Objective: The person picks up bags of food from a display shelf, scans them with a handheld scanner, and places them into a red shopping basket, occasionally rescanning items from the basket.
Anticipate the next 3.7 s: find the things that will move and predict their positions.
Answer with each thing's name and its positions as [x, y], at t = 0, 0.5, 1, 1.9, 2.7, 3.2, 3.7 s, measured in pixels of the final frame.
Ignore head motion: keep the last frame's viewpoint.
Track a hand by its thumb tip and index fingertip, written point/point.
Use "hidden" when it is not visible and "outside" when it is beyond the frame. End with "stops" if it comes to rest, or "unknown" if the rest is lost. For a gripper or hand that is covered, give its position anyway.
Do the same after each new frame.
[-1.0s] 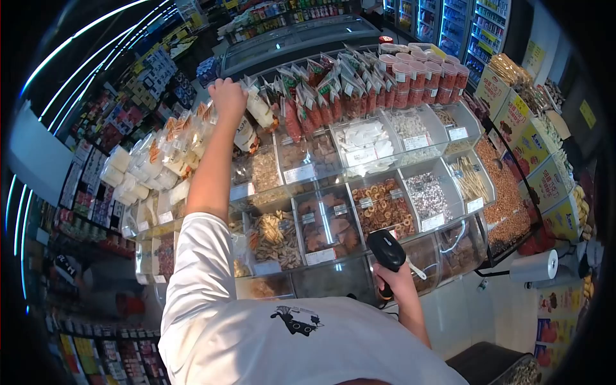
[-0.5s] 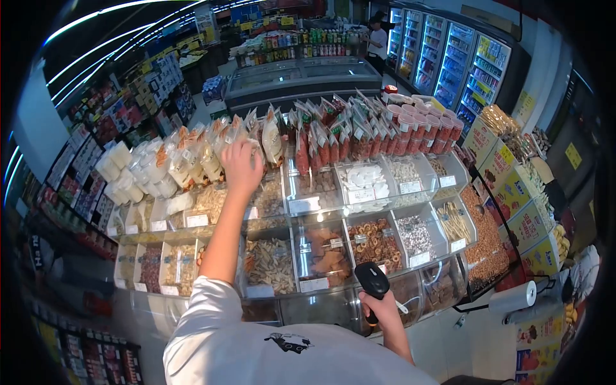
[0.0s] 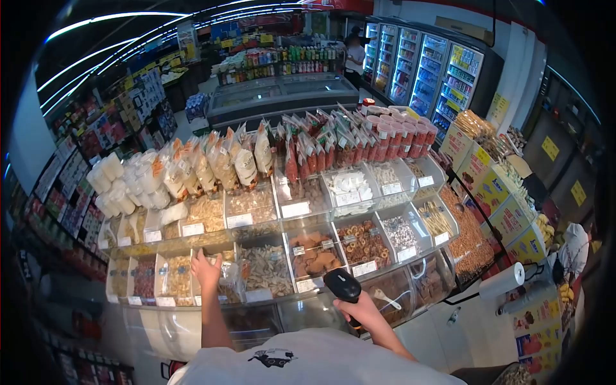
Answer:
black handheld barcode scanner: [343, 288] [339, 303] [337, 311] [343, 311] [340, 302] [287, 327] [291, 318]
clear bag of mixed dried food with white label: [229, 274] [231, 276] [232, 270] [232, 271] [218, 274] [258, 290] [264, 284]
left hand: [218, 259]/[202, 250] [228, 283]/[218, 263] [223, 274]/[202, 257] [227, 284]/[212, 266] [220, 293]/[229, 277] [264, 317]/[264, 297] [265, 294]/[263, 284]
right hand: [335, 303]/[340, 303] [331, 320]/[336, 318] [328, 328]/[333, 324] [334, 326]/[337, 325] [328, 322]/[331, 313] [281, 349]/[282, 331] [283, 338]/[286, 325]

